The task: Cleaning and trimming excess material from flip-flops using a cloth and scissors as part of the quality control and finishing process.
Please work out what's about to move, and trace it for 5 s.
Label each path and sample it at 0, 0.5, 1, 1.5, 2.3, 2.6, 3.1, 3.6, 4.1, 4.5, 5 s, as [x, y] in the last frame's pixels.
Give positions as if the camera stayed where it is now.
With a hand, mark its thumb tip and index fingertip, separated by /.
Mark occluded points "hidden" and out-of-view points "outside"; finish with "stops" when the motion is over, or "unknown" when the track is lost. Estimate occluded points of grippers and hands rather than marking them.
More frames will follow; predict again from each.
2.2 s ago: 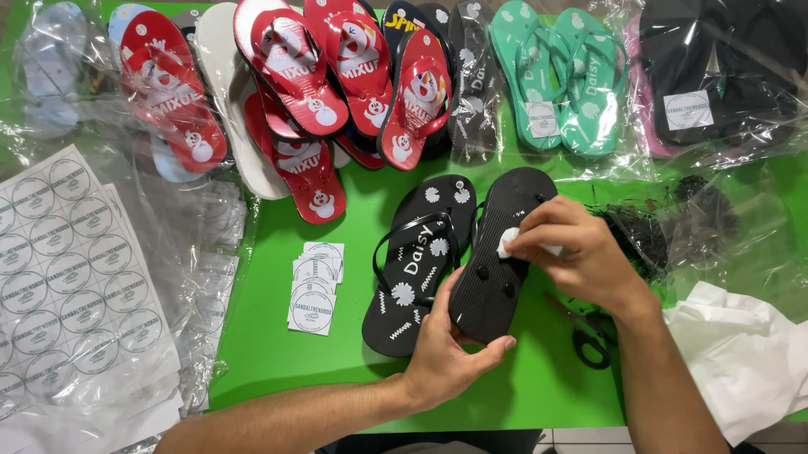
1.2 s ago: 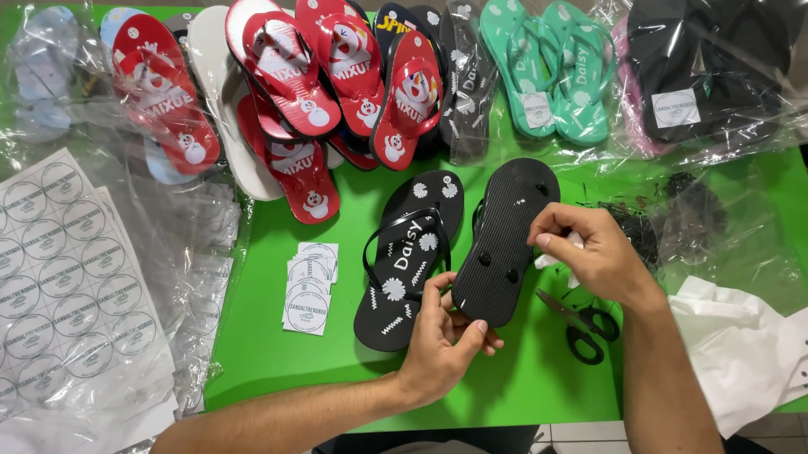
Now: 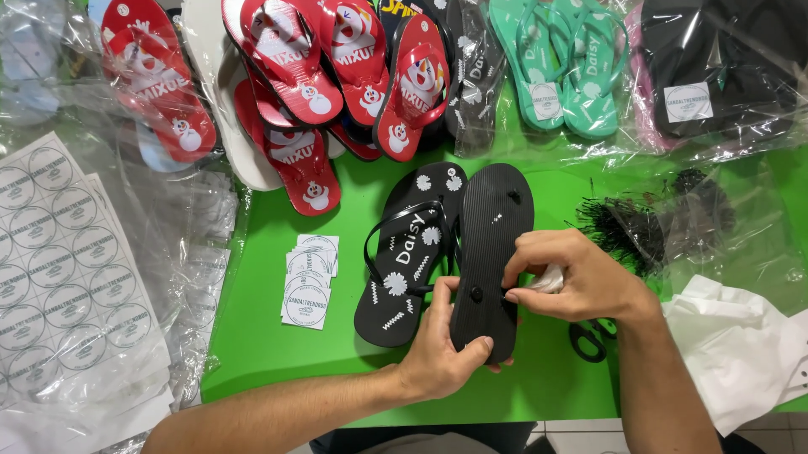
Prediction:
black Daisy flip-flop: [491, 261] [491, 254] [473, 244] [463, 241] [457, 242] [460, 236] [468, 246] [468, 249] [472, 248] [486, 244] [502, 254]
small crumpled white cloth: [548, 280] [552, 256] [521, 232] [466, 251] stops
black-handled scissors: [588, 335] [588, 335] [588, 335] [588, 335] [570, 329] [561, 352] [532, 369] [520, 360] [521, 356] [527, 352] [531, 355]
left hand: [492, 336]/[474, 299] [497, 340]/[477, 302] [503, 340]/[481, 293] [500, 333]/[471, 296] [496, 336]/[472, 283] [488, 333]/[470, 278] [476, 334]/[488, 303] [481, 341]/[488, 304] [485, 337]/[480, 299] [482, 330]/[483, 305] [476, 323]/[483, 298]
right hand: [507, 294]/[509, 290] [542, 256]/[530, 253] [526, 214]/[534, 197] [590, 328]/[590, 308] [573, 347]/[579, 318] [572, 367]/[559, 339] [539, 398]/[525, 354] [527, 377]/[518, 354] [529, 371]/[517, 352] [538, 367]/[522, 350] [544, 367]/[518, 352]

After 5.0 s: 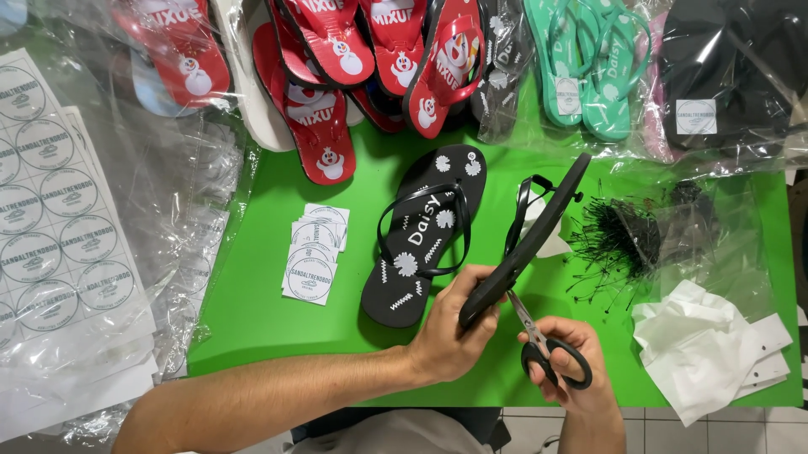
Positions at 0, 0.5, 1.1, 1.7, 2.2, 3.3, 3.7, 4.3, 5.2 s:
black Daisy flip-flop: [528, 242] [536, 253] [535, 255] [532, 249] [530, 251] [545, 260] [543, 260] [540, 258] [537, 259]
black-handled scissors: [543, 343] [550, 343] [535, 345] [527, 352] [528, 348] [542, 344] [536, 347] [532, 348] [538, 358]
left hand: [495, 308]/[503, 285] [492, 304]/[502, 293] [494, 301]/[501, 293] [490, 298]/[492, 300] [490, 298]/[492, 305] [494, 298]/[507, 289] [492, 299]/[507, 287] [488, 302]/[498, 300] [493, 302]/[501, 310]
right hand: [553, 355]/[522, 340] [564, 346]/[529, 340] [545, 355]/[513, 339] [528, 370]/[511, 347] [529, 369]/[510, 340] [552, 352]/[519, 341] [542, 356]/[515, 343] [536, 362]/[513, 341] [537, 381]/[519, 348]

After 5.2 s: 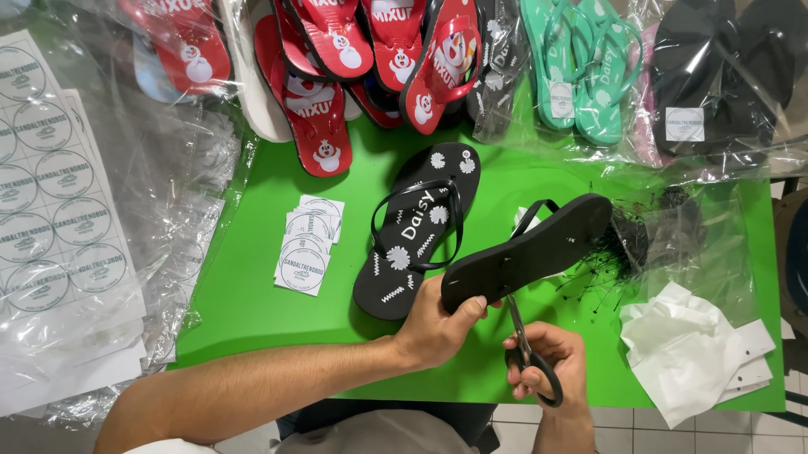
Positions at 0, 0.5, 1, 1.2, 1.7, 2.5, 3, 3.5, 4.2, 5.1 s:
black Daisy flip-flop: [528, 255] [523, 266] [519, 271] [518, 276] [527, 287] [522, 282] [527, 277] stops
black-handled scissors: [526, 353] [536, 342] [540, 337] [544, 343] [569, 363] [558, 359] [569, 355] [558, 357] [562, 358] [561, 364]
left hand: [484, 296]/[491, 305] [483, 297]/[471, 307] [483, 301]/[480, 305] [480, 309]/[478, 313] [486, 325]/[489, 323] [485, 314]/[476, 320] [488, 313]/[499, 299] [488, 316]/[503, 295] [485, 324]/[506, 288] [483, 312]/[497, 297]
right hand: [525, 375]/[508, 344] [528, 357]/[517, 331] [532, 350]/[524, 326] [533, 358]/[529, 334] [555, 377]/[551, 355] [542, 379]/[541, 351] [580, 369]/[550, 353] [569, 364]/[541, 359] [573, 360]/[544, 360] [567, 372]/[542, 363]

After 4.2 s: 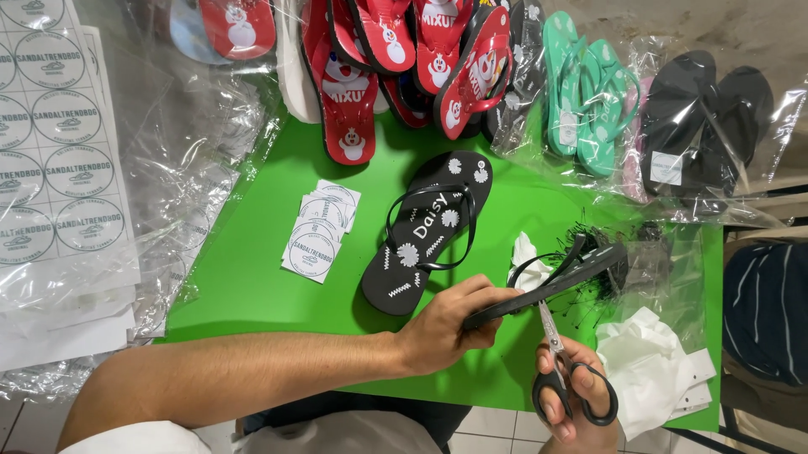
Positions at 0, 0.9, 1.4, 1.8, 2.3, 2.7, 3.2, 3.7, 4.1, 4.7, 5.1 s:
black Daisy flip-flop: [544, 290] [547, 289] [546, 288] [547, 286] [550, 287] [566, 286] [574, 288] [554, 275] [549, 270] stops
black-handled scissors: [563, 366] [560, 383] [548, 378] [563, 375] [592, 375] [683, 390] [777, 407] [784, 401] [655, 382] [639, 374] [678, 388]
left hand: [493, 328]/[521, 295] [501, 316]/[512, 303] [494, 322]/[517, 295] [495, 318]/[519, 289] [500, 314]/[521, 293] [511, 312]/[525, 298] [522, 318]/[532, 301] [497, 306]/[506, 307] [485, 296]/[503, 307] stops
right hand: [577, 368]/[544, 368] [570, 380]/[540, 370] [569, 373]/[536, 367] [571, 367]/[538, 365] [557, 362]/[529, 364] [560, 368]/[523, 363] [562, 373]/[526, 369] [496, 380]/[520, 342] [510, 373]/[506, 344] [507, 371]/[522, 358] [534, 356]/[536, 350]

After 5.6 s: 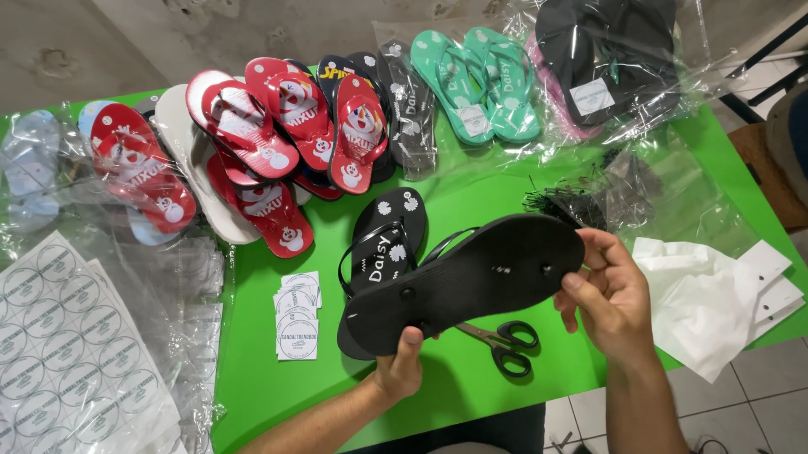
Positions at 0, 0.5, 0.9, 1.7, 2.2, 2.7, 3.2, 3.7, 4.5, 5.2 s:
black Daisy flip-flop: [465, 281] [429, 314] [422, 327] [400, 323] [482, 330] [468, 318] [472, 320] [472, 307] [474, 310] [479, 313]
small crumpled white cloth: [492, 254] [492, 254] [492, 254] [492, 254] [515, 253] [528, 239] [480, 212] [503, 262] [484, 283] [477, 283]
left hand: [418, 328]/[430, 307] [441, 337]/[430, 276] [451, 357]/[449, 291] [451, 311]/[462, 303] [462, 309]/[463, 269] [422, 301]/[455, 273] [456, 307]/[464, 295] [447, 302]/[455, 280] [452, 311]/[458, 284] [454, 315]/[459, 288]
right hand: [568, 278]/[576, 242] [523, 348]/[548, 322] [518, 354]/[541, 329] [520, 298]/[523, 267] [511, 290]/[508, 261] [541, 267]/[540, 259] [495, 228]/[484, 201] [510, 263]/[507, 267] [487, 285]/[493, 282] [469, 282]/[459, 275]

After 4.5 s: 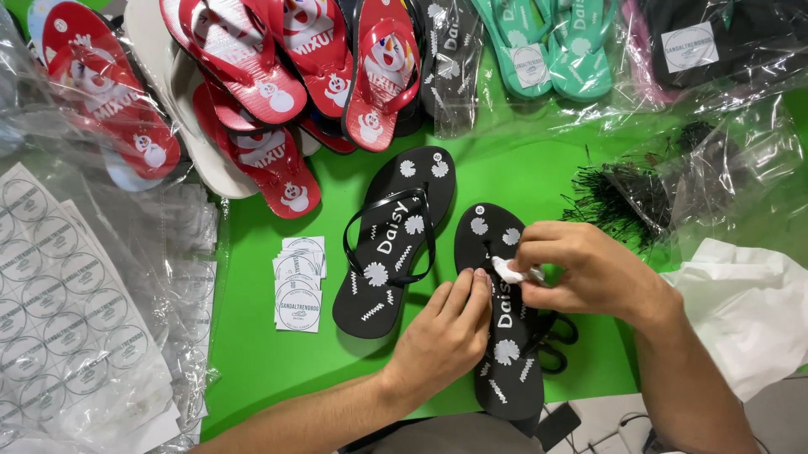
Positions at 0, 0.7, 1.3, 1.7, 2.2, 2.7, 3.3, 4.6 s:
small crumpled white cloth: [511, 270] [505, 273] [552, 306] [518, 268] [547, 309] [560, 307] [496, 247] [515, 307]
left hand: [477, 309]/[488, 278] [478, 312]/[488, 281] [479, 316]/[491, 278] [474, 316]/[494, 271] [475, 319]/[492, 270] [465, 336]/[502, 271] [484, 344]/[505, 291] [490, 338]/[497, 271]
right hand: [521, 282]/[528, 280] [502, 278]/[490, 269] [554, 303]/[534, 310] [510, 279]/[494, 262] [532, 320]/[524, 319] [541, 310]/[530, 314] [514, 255]/[491, 236] [521, 329]/[520, 319]

